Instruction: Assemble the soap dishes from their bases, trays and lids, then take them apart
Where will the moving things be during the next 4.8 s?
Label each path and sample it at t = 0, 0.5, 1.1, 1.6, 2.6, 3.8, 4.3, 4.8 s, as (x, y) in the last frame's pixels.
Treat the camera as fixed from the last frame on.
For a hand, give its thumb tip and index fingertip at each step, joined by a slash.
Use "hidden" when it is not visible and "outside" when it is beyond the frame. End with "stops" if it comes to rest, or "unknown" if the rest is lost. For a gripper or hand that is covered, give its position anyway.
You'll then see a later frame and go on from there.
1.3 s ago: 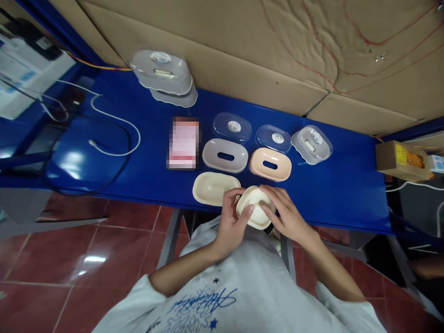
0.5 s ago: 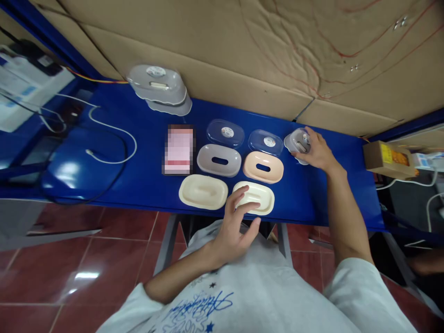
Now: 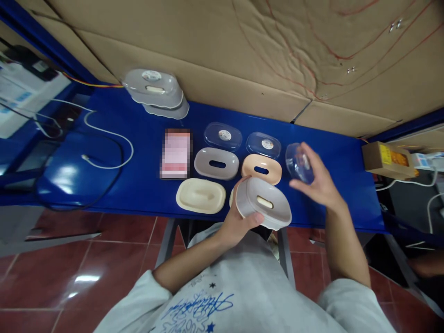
large cream soap dish base: (201, 195) (201, 195) (201, 195) (201, 195) (169, 214) hidden hidden hidden
cream soap dish base: hidden hidden (259, 215) (294, 206) (257, 200) stops
large gray slotted tray: (216, 164) (216, 164) (216, 164) (216, 164) (216, 164) (210, 191) (213, 189) (212, 193)
small gray slotted tray: (264, 203) (264, 204) (298, 177) (299, 174) stops
small clear lid with sticker: (300, 163) (301, 151) stops
left hand: (261, 217)/(249, 178) (269, 225)/(251, 181) (270, 236)/(254, 188) (259, 245)/(247, 196) (168, 218)/(187, 202) (187, 196)/(203, 182) (182, 201)/(210, 187) (169, 199)/(200, 178)
right hand: (286, 185)/(298, 147) (278, 221)/(278, 170) (294, 195)/(303, 166) (291, 221)/(295, 194) (198, 224)/(191, 210) (210, 217)/(199, 206) (215, 214)/(195, 201) (210, 218)/(225, 178)

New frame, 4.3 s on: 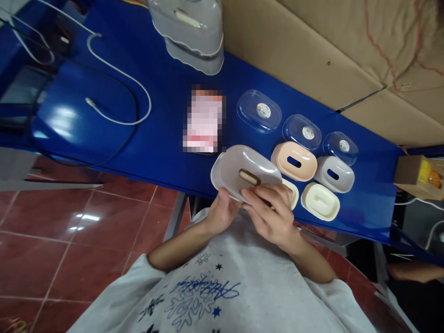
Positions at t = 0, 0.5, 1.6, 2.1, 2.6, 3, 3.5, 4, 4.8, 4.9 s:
cream soap dish base: (290, 194) (290, 194) (290, 194) (290, 194) (290, 194) (290, 194) (290, 194) (290, 194) (263, 190) (268, 190)
large gray slotted tray: (248, 175) (249, 181) (235, 168) (241, 161) (249, 172) (259, 181) (253, 174) (248, 118) (253, 119) (253, 119)
large clear lid with sticker: (259, 110) (259, 110) (258, 111) (252, 157) (259, 173) (272, 181) (260, 174) (251, 114) (254, 116) (254, 116)
left hand: (223, 187)/(246, 173) (215, 185)/(238, 161) (198, 166)/(217, 153) (214, 158)/(241, 143) (230, 181)/(254, 163) (243, 202)/(263, 178) (230, 183)/(248, 162) (243, 178)/(245, 161) (254, 192)/(256, 176) (255, 188)/(259, 175)
right hand: (248, 204)/(240, 191) (251, 211)/(281, 171) (253, 136)/(262, 99) (254, 191)/(262, 138) (258, 198)/(269, 161) (265, 204)/(284, 167) (253, 201)/(269, 166) (247, 137)/(250, 102) (259, 213)/(269, 178) (270, 201)/(278, 169)

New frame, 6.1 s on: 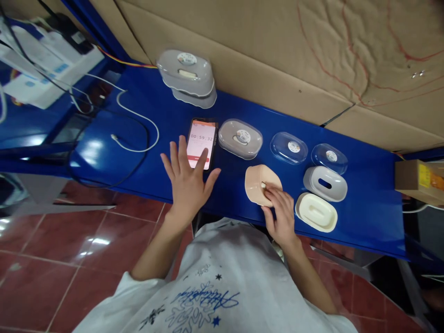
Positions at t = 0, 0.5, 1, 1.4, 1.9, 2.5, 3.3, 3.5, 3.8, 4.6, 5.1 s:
cream soap dish base: hidden hidden hidden hidden hidden (322, 208) (282, 195) hidden hidden hidden hidden
peach slotted tray: (263, 186) (256, 191) (257, 186) (261, 191) (281, 164) (284, 152) stops
small gray slotted tray: (325, 183) (325, 183) (325, 183) (325, 183) (325, 183) (325, 183) (292, 191) (274, 192) (267, 194) (266, 201) (320, 189)
clear lid with sticker: (289, 148) (289, 148) (279, 165) (266, 195) (284, 162) (286, 150) stops
small clear lid with sticker: (330, 158) (330, 158) (330, 158) (330, 158) (330, 158) (330, 158) (330, 158) (330, 158) (327, 158) (273, 202) (325, 188)
left hand: (222, 171)/(213, 150) (241, 193)/(253, 184) (234, 176)/(252, 172) (241, 183)/(262, 178) (238, 177)/(253, 174) (254, 192)/(267, 191) (260, 184)/(274, 183) (261, 186)/(272, 186) (248, 182)/(258, 178) (253, 196)/(267, 193) (257, 195)/(265, 187)
right hand: (264, 205)/(263, 191) (263, 201)/(263, 177) (270, 181)/(280, 149) (255, 214)/(269, 179) (275, 178)/(282, 153) (297, 224)/(297, 209) (288, 208)/(290, 192) (270, 216)/(265, 201) (319, 171)/(333, 153) (263, 220)/(277, 191) (314, 200)/(333, 176)

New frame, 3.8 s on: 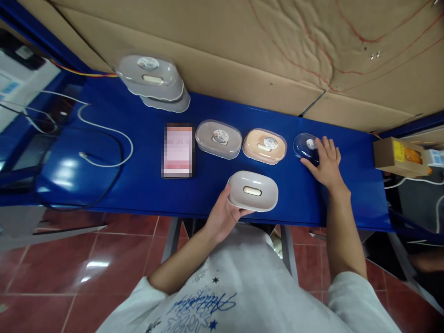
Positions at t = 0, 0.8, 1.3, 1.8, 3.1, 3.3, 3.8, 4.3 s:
large cream soap dish base: hidden hidden hidden hidden (200, 206) (186, 217) (204, 195) (212, 196)
large gray slotted tray: (219, 140) (219, 140) (219, 140) (215, 137) (214, 182) (216, 170) (236, 167) (220, 161)
small gray slotted tray: (253, 191) (250, 199) (305, 179) (311, 173) stops
small clear lid with sticker: (309, 147) (258, 198) (310, 177) (314, 169) stops
left hand: (231, 182)/(242, 176) (235, 195)/(252, 190) (240, 194)/(250, 184) (219, 198)/(228, 192) (158, 207)/(188, 189) (140, 225)/(173, 201) (189, 215)/(173, 197) (199, 213)/(201, 192)
right hand: (303, 160)/(314, 141) (251, 217)/(260, 186) (301, 190)/(315, 165) (215, 152)/(211, 116) (215, 202)/(211, 166) (216, 191)/(212, 162) (220, 208)/(208, 192) (236, 181)/(219, 175)

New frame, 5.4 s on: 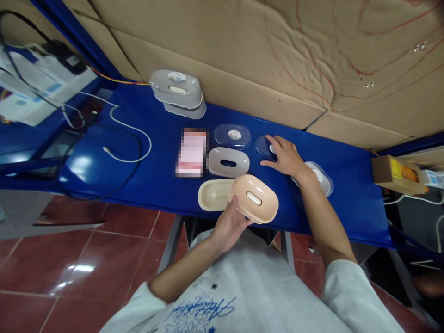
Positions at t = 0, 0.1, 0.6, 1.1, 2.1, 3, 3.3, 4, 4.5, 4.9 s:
large cream soap dish base: (218, 194) (218, 194) (218, 194) (218, 194) (218, 194) (218, 194) (218, 194) (218, 194) (214, 204) (221, 204)
cream soap dish base: hidden hidden hidden (250, 208) (266, 198) stops
cream soap dish base: hidden hidden hidden hidden hidden (275, 216) (274, 215) (307, 215) stops
peach slotted tray: (254, 198) (252, 196) (256, 195) (271, 174) stops
small gray slotted tray: (318, 180) (318, 180) (318, 180) (318, 180) (310, 189) (313, 203) (314, 187) (308, 185) stops
small clear lid with sticker: (319, 177) (319, 177) (319, 177) (319, 177) (316, 186) (309, 161) stops
left hand: (238, 193)/(246, 182) (228, 188)/(246, 180) (228, 190)/(244, 178) (227, 197)/(236, 185) (280, 211)/(274, 188) (275, 214)/(276, 190) (282, 219)/(272, 193) (212, 222)/(218, 222) (191, 216)/(202, 204) (208, 211)/(211, 201)
right hand: (262, 162)/(269, 135) (262, 165)/(270, 136) (253, 221)/(255, 177) (265, 189)/(265, 162) (301, 198)/(315, 170) (304, 222)/(307, 187) (304, 209)/(316, 178) (271, 224)/(269, 205) (218, 218)/(210, 207) (228, 184)/(224, 173)

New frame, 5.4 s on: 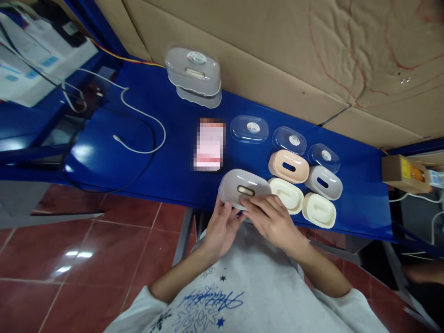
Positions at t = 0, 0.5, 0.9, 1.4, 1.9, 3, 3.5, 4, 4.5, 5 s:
large gray slotted tray: (245, 190) (237, 192) (236, 192) (239, 192) (244, 190) (249, 199) (247, 194) (243, 190) (241, 185) (246, 142)
large clear lid with sticker: (250, 129) (250, 129) (250, 129) (254, 127) (250, 191) (256, 201) (254, 197) (250, 191) (247, 186) (247, 139)
left hand: (230, 198)/(229, 184) (222, 201)/(234, 191) (234, 200)/(234, 187) (226, 195)/(230, 181) (226, 197)/(243, 183) (234, 213)/(253, 193) (229, 206)/(250, 188) (227, 204)/(239, 182) (230, 196)/(241, 181) (244, 195)/(247, 180)
right hand: (247, 212)/(237, 201) (252, 213)/(233, 209) (250, 206)/(237, 199) (244, 148)/(246, 116) (245, 217)/(245, 173) (249, 225)/(257, 183) (245, 219)/(255, 186) (241, 217)/(251, 176) (238, 208)/(253, 166) (246, 161)/(243, 125)

